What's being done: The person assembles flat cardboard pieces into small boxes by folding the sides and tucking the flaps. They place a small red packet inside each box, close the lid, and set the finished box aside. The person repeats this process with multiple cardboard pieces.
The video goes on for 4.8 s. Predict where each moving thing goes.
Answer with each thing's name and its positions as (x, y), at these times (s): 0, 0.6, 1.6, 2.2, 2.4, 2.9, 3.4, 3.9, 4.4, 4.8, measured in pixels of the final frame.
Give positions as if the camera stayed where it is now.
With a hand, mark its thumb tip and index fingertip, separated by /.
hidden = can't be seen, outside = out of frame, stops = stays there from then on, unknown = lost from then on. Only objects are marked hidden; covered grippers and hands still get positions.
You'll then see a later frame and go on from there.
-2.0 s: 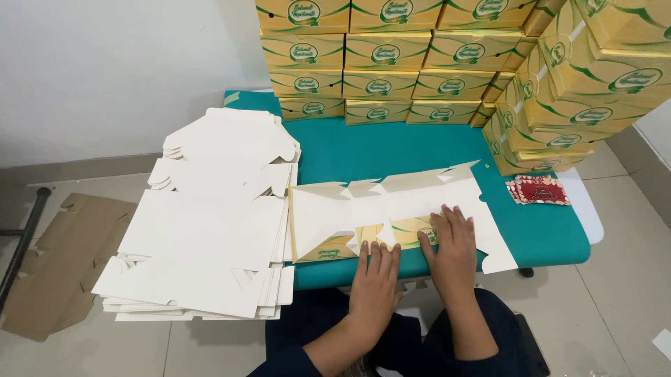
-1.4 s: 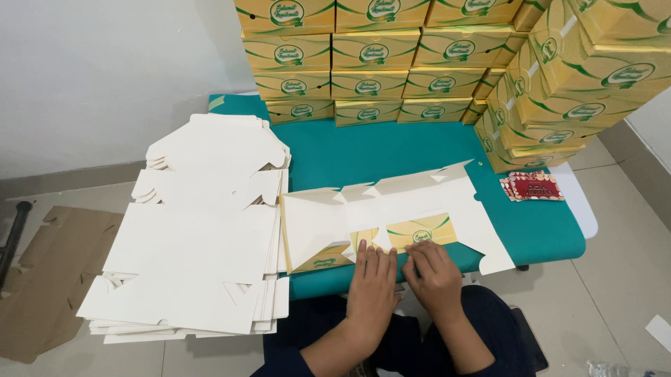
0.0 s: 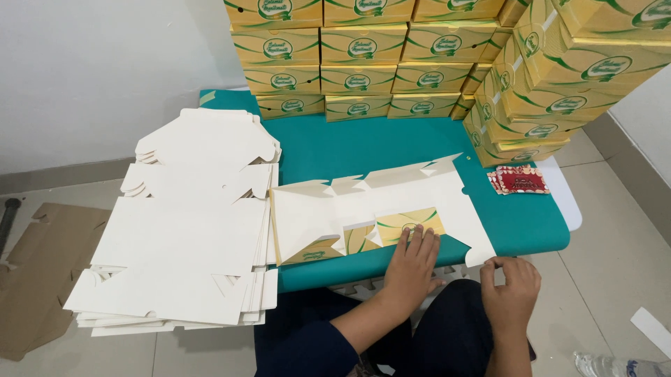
yellow and white cardboard snack box: (375, 213) (373, 211) (371, 212) (372, 213) (371, 212) (369, 214) (365, 210) (365, 202) (376, 198) (380, 193)
left hand: (445, 283)/(438, 235) (457, 282)/(452, 235) (405, 244)/(415, 232) (407, 245)/(417, 231) (407, 246)/(419, 231) (364, 275)/(343, 243) (390, 242)/(390, 239) (405, 236)/(405, 235) (402, 245)/(401, 247) (349, 223)/(354, 209)
right hand: (491, 264)/(493, 264) (467, 244)/(458, 229) (453, 230)/(459, 227) (450, 232)/(443, 224) (439, 239)/(432, 230) (431, 244)/(436, 233) (423, 249)/(428, 243) (417, 249)/(422, 243) (443, 234)/(443, 219) (426, 246)/(433, 227)

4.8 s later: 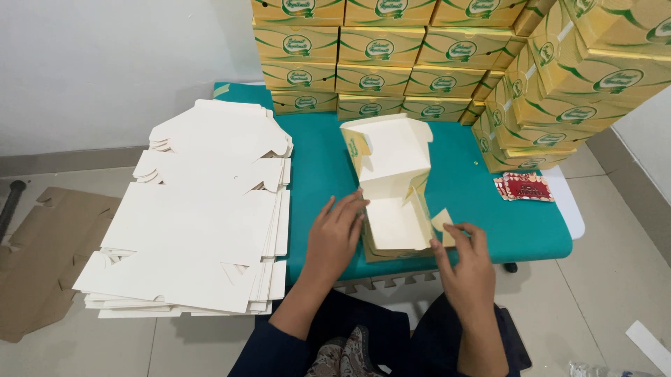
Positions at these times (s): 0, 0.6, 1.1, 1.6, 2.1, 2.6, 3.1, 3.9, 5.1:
yellow and white cardboard snack box: (393, 188) (397, 186) (411, 180) (409, 179) (408, 178) (410, 177) (407, 179) (407, 176) (414, 181)
left hand: (362, 216)/(368, 203) (369, 246)/(366, 222) (370, 222)/(368, 213) (375, 226)/(376, 219) (376, 227)/(377, 218) (377, 228)/(379, 217) (364, 224)/(359, 213) (377, 225)/(371, 216) (356, 220)/(365, 195)
right hand: (436, 243)/(443, 226) (414, 223)/(414, 203) (424, 221)/(420, 217) (416, 221)/(411, 212) (413, 220)/(399, 210) (396, 224)/(383, 213) (398, 224)/(384, 216) (398, 225)/(384, 217) (499, 195)/(492, 179)

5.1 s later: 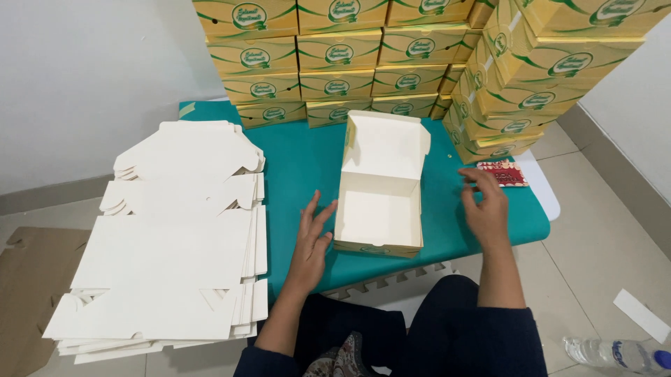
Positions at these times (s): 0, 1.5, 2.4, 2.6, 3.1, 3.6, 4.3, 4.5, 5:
yellow and white cardboard snack box: (382, 183) (366, 185) (368, 189) (370, 199) (374, 212) (376, 210) (373, 218) (371, 216) (368, 221)
red thank-you packet: (504, 175) (389, 216) (358, 229) (358, 229) (358, 229) (358, 229) (358, 229) (358, 229) hidden
left hand: (328, 229)/(335, 202) (345, 243)/(331, 222) (307, 226)/(318, 214) (319, 223)/(317, 208) (345, 213)/(324, 171) (336, 208)/(325, 174) (331, 217)/(327, 179) (324, 219)/(326, 179) (330, 245)/(338, 212)
right hand: (468, 186)/(459, 172) (399, 214)/(396, 196) (419, 141)/(407, 140) (406, 181)/(405, 154) (413, 210)/(411, 171) (424, 207)/(424, 177) (404, 215)/(400, 177) (403, 213)/(401, 179) (419, 235)/(407, 207)

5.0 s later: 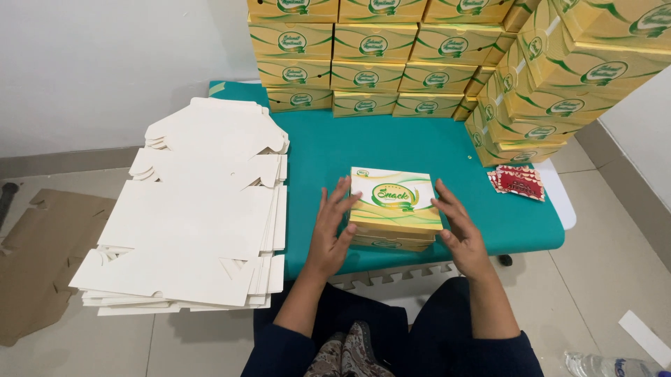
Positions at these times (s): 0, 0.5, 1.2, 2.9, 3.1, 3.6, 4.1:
flat die-cut cardboard box blank: (189, 202) (189, 202) (189, 202) (189, 202) (189, 202) (197, 198) (237, 203)
left hand: (356, 224)/(364, 194) (359, 226)/(370, 219) (362, 241)/(364, 215) (381, 315)/(388, 302) (298, 341)/(305, 325) (135, 323)/(120, 298) (204, 288)/(209, 281)
right hand: (441, 225)/(431, 198) (429, 231)/(414, 224) (402, 245)/(420, 215) (474, 63)/(500, 1) (278, 276)/(263, 239) (252, 280)/(236, 280) (345, 268)/(332, 259)

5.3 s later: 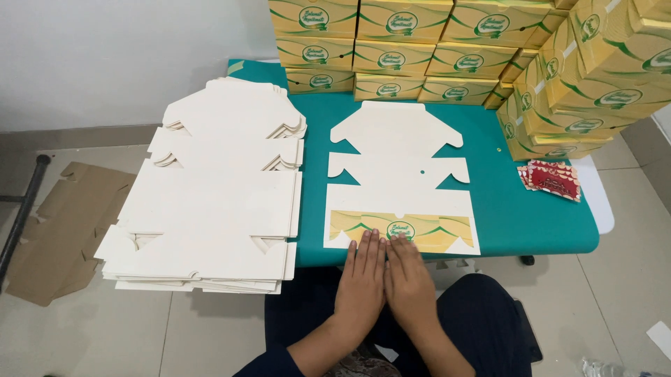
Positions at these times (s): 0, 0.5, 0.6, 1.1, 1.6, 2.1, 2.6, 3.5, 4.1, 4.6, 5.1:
flat die-cut cardboard box blank: (399, 178) (399, 179) (400, 179) (399, 180) (396, 193) (407, 193) (403, 190) (404, 191) (404, 193) (410, 196) (438, 205)
left hand: (385, 272)/(384, 238) (399, 288)/(406, 244) (402, 292)/(412, 245) (375, 286)/(370, 243) (394, 305)/(389, 258) (398, 278)/(399, 241) (399, 269)/(390, 226) (399, 270)/(390, 227) (382, 261)/(362, 227) (365, 238)/(334, 213) (351, 218)/(341, 205)
right hand: (389, 263)/(387, 244) (430, 261)/(422, 249) (417, 259)/(411, 250) (416, 258)/(412, 249) (435, 267)/(422, 255) (451, 197)/(443, 185) (413, 227)/(416, 221) (461, 238)/(459, 242) (459, 238)/(457, 246) (468, 240)/(486, 225) (533, 241)/(556, 225)

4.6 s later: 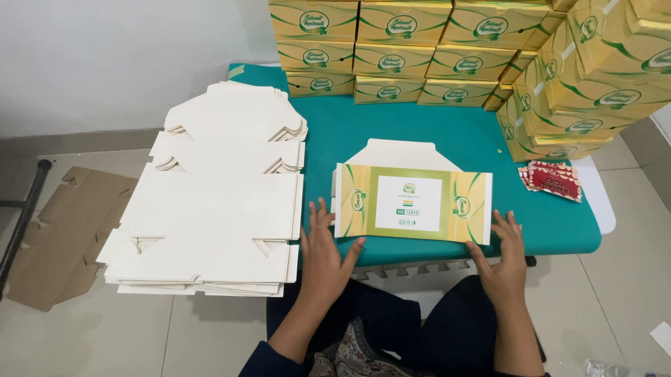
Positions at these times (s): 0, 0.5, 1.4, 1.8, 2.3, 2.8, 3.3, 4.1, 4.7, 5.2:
flat die-cut cardboard box blank: (411, 197) (439, 205) (408, 181) (407, 182) (408, 182) (408, 178) (413, 175) (409, 197) stops
left hand: (366, 239)/(336, 214) (352, 218)/(342, 206) (397, 272)/(387, 233) (403, 271)/(402, 231) (386, 271)/(369, 234) (382, 290)/(372, 242) (312, 256)/(320, 235) (316, 227)/(310, 198) (340, 268)/(334, 237) (340, 270)/(338, 236)
right hand: (469, 240)/(487, 225) (534, 241)/(557, 224) (408, 239)/(404, 237) (435, 237)/(431, 233) (410, 245)/(406, 234) (478, 169)/(470, 159) (392, 241)/(367, 233) (363, 268)/(358, 249) (344, 260)/(337, 237) (338, 256)/(334, 242)

